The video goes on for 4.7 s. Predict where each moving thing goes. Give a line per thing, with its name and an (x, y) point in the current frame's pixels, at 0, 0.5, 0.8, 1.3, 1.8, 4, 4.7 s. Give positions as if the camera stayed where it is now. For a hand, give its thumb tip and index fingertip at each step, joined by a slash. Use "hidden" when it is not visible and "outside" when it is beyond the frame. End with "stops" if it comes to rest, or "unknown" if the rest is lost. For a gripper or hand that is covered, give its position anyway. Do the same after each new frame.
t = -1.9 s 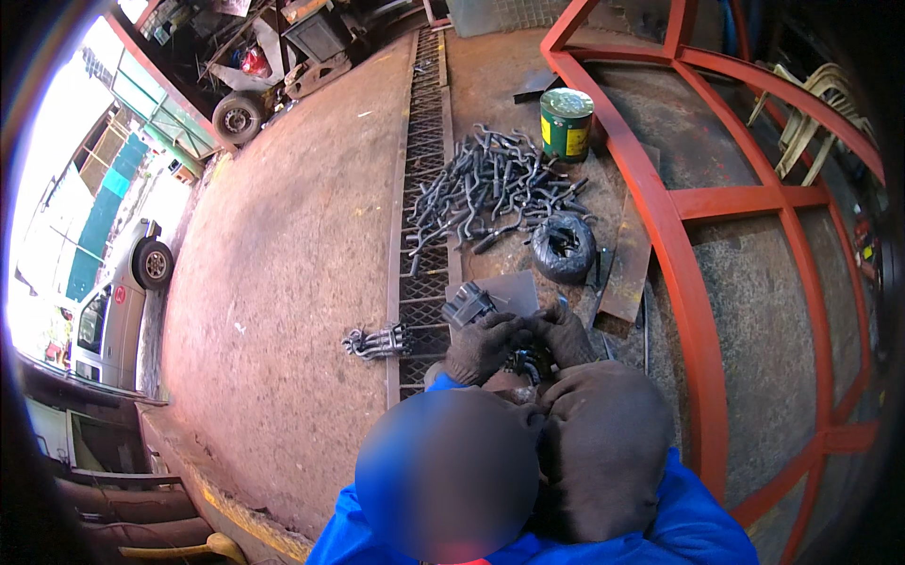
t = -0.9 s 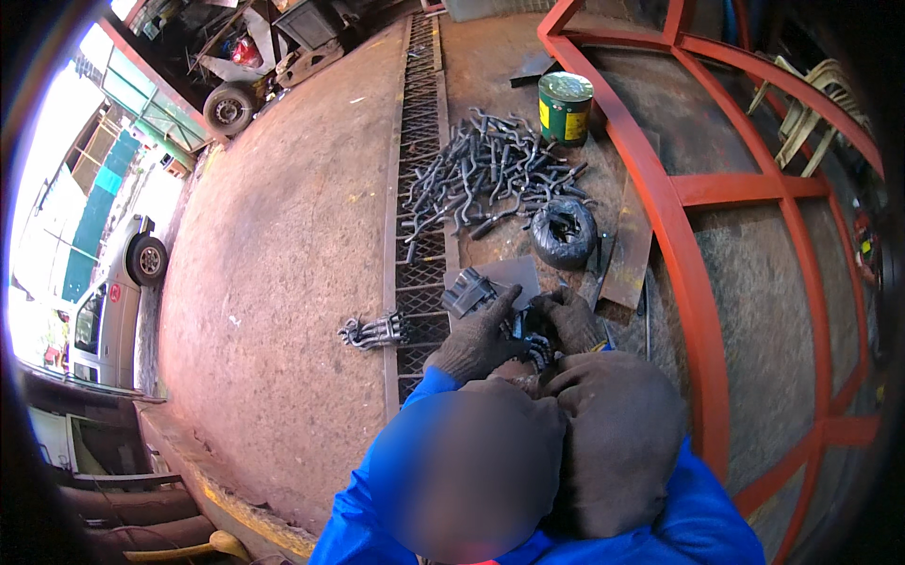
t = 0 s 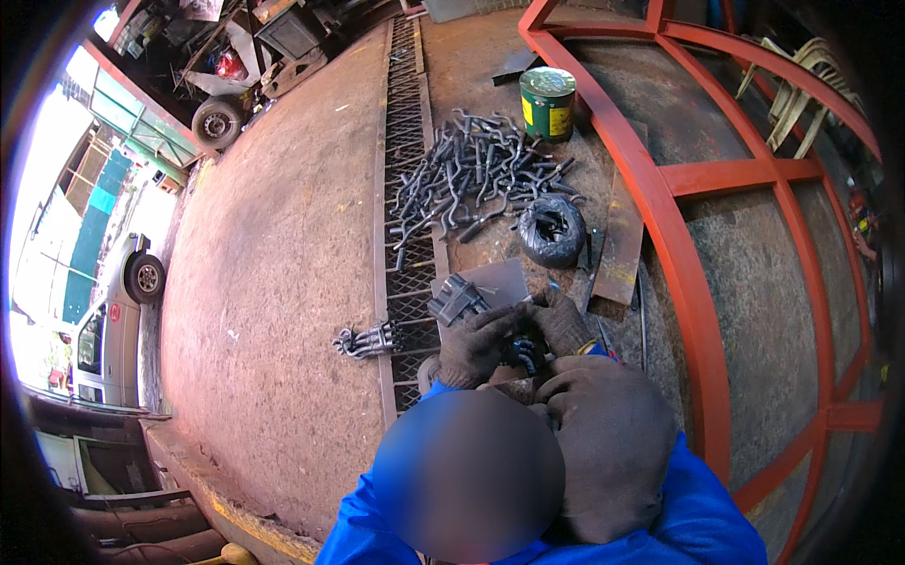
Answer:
tied bundle of bent metal rods: (471, 311) (479, 320) (481, 316) (479, 320) (466, 340) (471, 352) (464, 314)
left hand: (506, 340)/(519, 315) (504, 361)/(511, 349) (504, 359)/(512, 346) (496, 347)/(507, 361) (482, 373)/(488, 392) (465, 404)/(467, 396) (469, 358)/(472, 355)
right hand: (520, 307)/(524, 306) (526, 307)/(536, 303) (523, 304)/(524, 299) (543, 313)/(533, 325) (512, 375)/(509, 381) (516, 395)/(517, 380) (505, 346)/(508, 340)

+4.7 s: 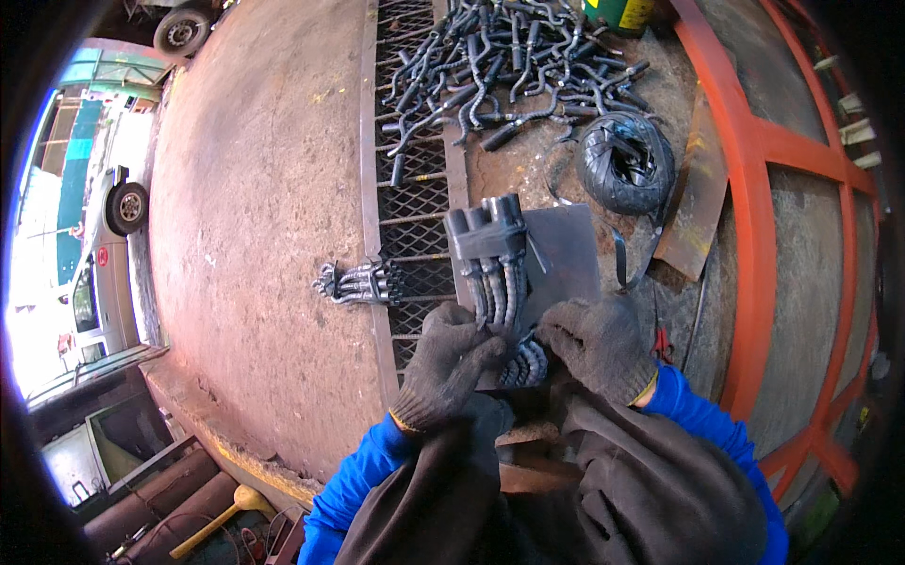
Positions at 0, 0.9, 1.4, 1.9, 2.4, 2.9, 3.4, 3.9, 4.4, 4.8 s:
tied bundle of bent metal rods: (493, 277) (495, 260) (497, 265) (495, 262) (496, 261) (494, 261) (494, 258) (495, 264) (494, 273) (490, 265)
left hand: (497, 348)/(501, 338) (522, 317)/(517, 297) (540, 336)/(537, 318) (527, 323)/(504, 308) (532, 351)/(534, 316) (520, 354)/(520, 332) (530, 371)/(523, 327) (508, 370)/(535, 342) (499, 367)/(512, 350) (493, 331)/(511, 345)
right hand: (549, 335)/(552, 322) (553, 328)/(559, 306) (546, 331)/(550, 311) (547, 341)/(555, 329) (548, 337)/(556, 326) (546, 339)/(545, 328) (544, 318)/(549, 316) (548, 317)/(556, 316) (555, 317)/(561, 307) (547, 330)/(543, 318)

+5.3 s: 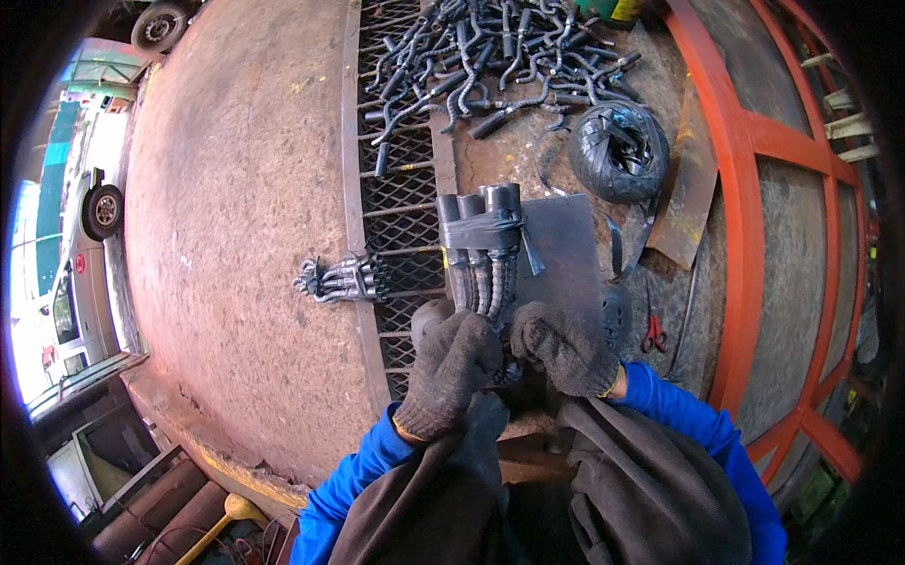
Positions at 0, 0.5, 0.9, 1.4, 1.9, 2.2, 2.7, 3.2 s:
tied bundle of bent metal rods: (482, 263) (491, 290) (490, 299) (495, 307) (511, 276) (503, 291) (532, 301) (512, 295)
left hand: (475, 325)/(491, 342) (488, 370)/(492, 349) (485, 384)/(487, 357) (466, 335)/(446, 303) (521, 294)/(475, 216) (535, 313)/(462, 227) (564, 331)/(498, 223) (516, 296)/(479, 227)
right hand: (526, 336)/(511, 332) (521, 359)/(522, 363) (520, 371)/(524, 370) (579, 315)/(573, 305) (547, 287)/(545, 276) (537, 303)/(547, 256) (544, 316)/(572, 240) (543, 282)/(560, 230)

